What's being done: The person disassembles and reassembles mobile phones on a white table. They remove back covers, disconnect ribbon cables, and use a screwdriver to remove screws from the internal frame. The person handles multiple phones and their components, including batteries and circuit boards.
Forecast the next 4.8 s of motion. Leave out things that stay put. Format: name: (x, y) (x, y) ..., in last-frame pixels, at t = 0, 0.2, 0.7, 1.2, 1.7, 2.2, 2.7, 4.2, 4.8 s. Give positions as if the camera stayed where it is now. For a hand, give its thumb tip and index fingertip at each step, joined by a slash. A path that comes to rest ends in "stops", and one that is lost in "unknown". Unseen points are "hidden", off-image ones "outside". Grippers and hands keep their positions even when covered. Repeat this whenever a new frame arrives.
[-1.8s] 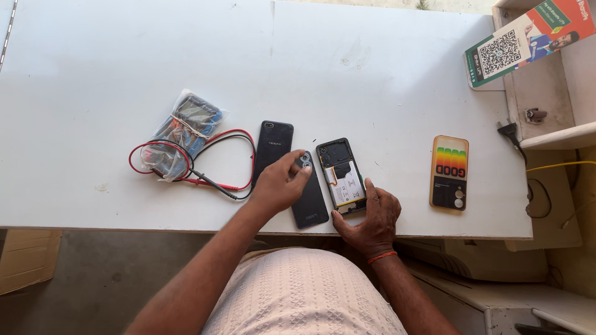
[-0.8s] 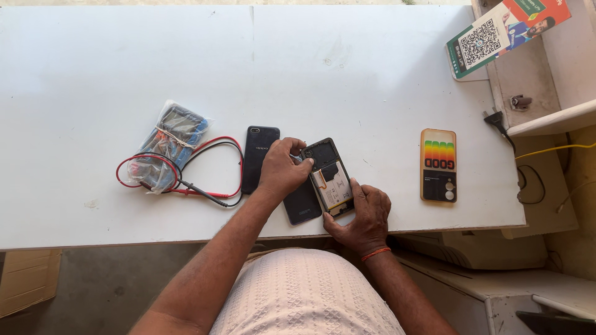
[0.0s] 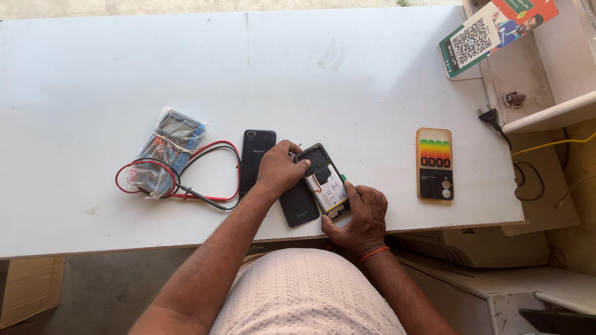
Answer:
opened phone with exposed battery: (324, 182) (325, 183) (324, 181) (329, 184) (333, 187) (334, 190) stops
thin black phone frame: (324, 182) (325, 183) (324, 181) (329, 184) (333, 187) (334, 190) stops
black motherboard cover plate: (314, 161) (315, 161) (314, 161) (316, 164) (319, 168) (320, 170) stops
left hand: (307, 164)/(297, 155) (304, 163)/(302, 156) (306, 164)/(300, 156) (317, 174)/(297, 170) (317, 177)/(298, 173) (317, 177)/(299, 172) (319, 178)/(302, 172) stops
right hand: (327, 219)/(349, 184) (328, 219)/(349, 185) (327, 184)/(340, 171) (325, 177)/(334, 165) (327, 179)/(336, 169) (333, 192)/(351, 188) (335, 193)/(351, 194) (337, 216)/(355, 210) (344, 203)/(367, 216)

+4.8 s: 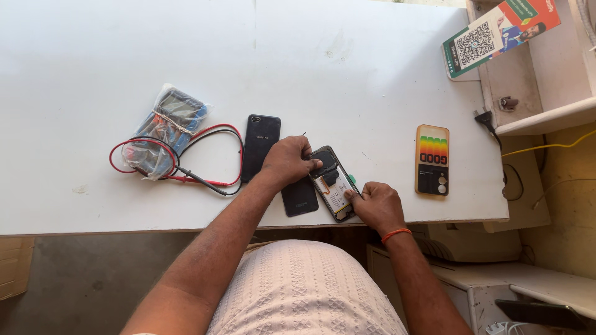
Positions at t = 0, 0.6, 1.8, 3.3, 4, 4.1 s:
right hand: (344, 193)/(367, 207) (347, 210)/(354, 205) (364, 195)/(365, 193) (350, 199)/(366, 186) (332, 208)/(341, 205) (333, 207)/(341, 203)

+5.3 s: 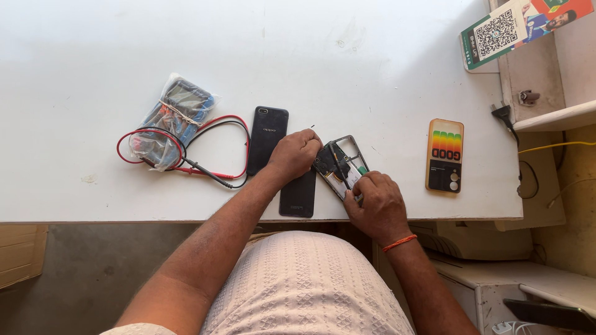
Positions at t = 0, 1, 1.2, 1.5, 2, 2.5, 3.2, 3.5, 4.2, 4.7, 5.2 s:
thin black phone frame: (358, 171) (351, 171) (347, 175) (344, 178) (342, 179) (340, 176) (339, 173) stops
left hand: (317, 144)/(318, 147) (324, 160)/(320, 146) (320, 161)/(318, 150) (319, 160)/(318, 153) (317, 160)/(318, 148) (323, 167)/(320, 137) (322, 174)/(323, 128) (321, 174)/(323, 126) (326, 178)/(322, 127) (327, 177)/(318, 129) (327, 172)/(318, 131)
right hand: (350, 193)/(358, 196) (345, 197)/(355, 195) (350, 187)/(357, 185) (345, 177)/(353, 167) (348, 167)/(350, 168) (348, 163)/(349, 165) (347, 175)/(352, 166) (341, 181)/(346, 166) (342, 182)/(346, 166) (338, 186)/(345, 167) (334, 188)/(347, 167)

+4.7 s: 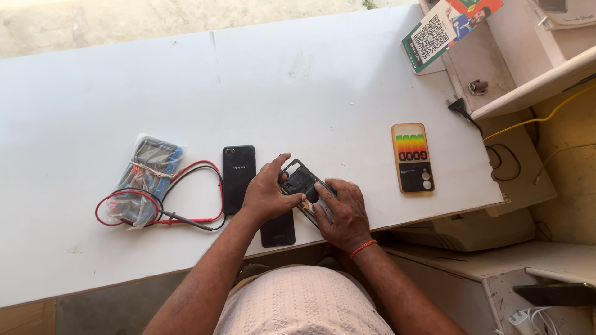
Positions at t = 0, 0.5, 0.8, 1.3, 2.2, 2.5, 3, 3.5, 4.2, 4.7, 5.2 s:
right hand: (316, 206)/(319, 186) (312, 209)/(321, 186) (313, 209)/(319, 185) (313, 209)/(320, 185) (310, 212)/(318, 189) (310, 212)/(318, 189) (343, 238)/(355, 222) (408, 270)/(420, 263) (367, 224)/(376, 216) (375, 228)/(384, 223) (404, 231)/(413, 230)

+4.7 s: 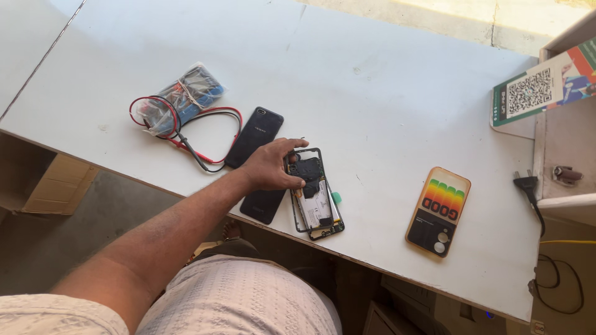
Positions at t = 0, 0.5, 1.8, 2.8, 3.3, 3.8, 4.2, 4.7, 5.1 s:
small blue-handled screwdriver: hidden hidden (321, 151) (306, 141) (294, 134) (298, 135) (295, 134) (304, 141) (306, 139)
left hand: (301, 186)/(305, 144) (303, 187)/(307, 150) (302, 207)/(308, 164) (303, 207)/(304, 174) (304, 199)/(305, 168) (303, 199)/(306, 152) (303, 198)/(307, 152) (303, 197)/(306, 162) (303, 196)/(306, 162)
right hand: (363, 271)/(376, 272) (389, 290)/(401, 297) (330, 157)/(344, 142) (315, 152)/(326, 124) (314, 146)/(315, 111) (314, 145)/(322, 113) (315, 142)/(323, 111) (322, 148)/(331, 118) (323, 149)/(335, 116)

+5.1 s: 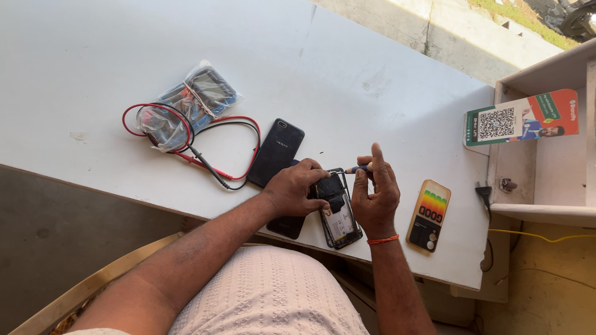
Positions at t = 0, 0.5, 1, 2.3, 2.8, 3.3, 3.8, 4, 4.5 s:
black motherboard cover plate: (329, 188) (328, 188) (330, 188) (334, 200) (347, 210) (347, 209) (343, 215) (355, 207) (342, 198)
small blue-handled screwdriver: (354, 169) (356, 172) (375, 190) (355, 200) (355, 200) (355, 200) (355, 200) hidden hidden
left hand: (326, 209)/(327, 176) (325, 208)/(326, 176) (323, 190)/(322, 177) (314, 178)/(317, 167) stops
right hand: (355, 171)/(372, 145) (355, 172)/(378, 148) (375, 195)/(385, 196) (341, 211)/(343, 208) (354, 225)/(359, 222) (354, 220)/(359, 217) (352, 228)/(356, 224) (365, 222)/(368, 218) (354, 210)/(360, 204)

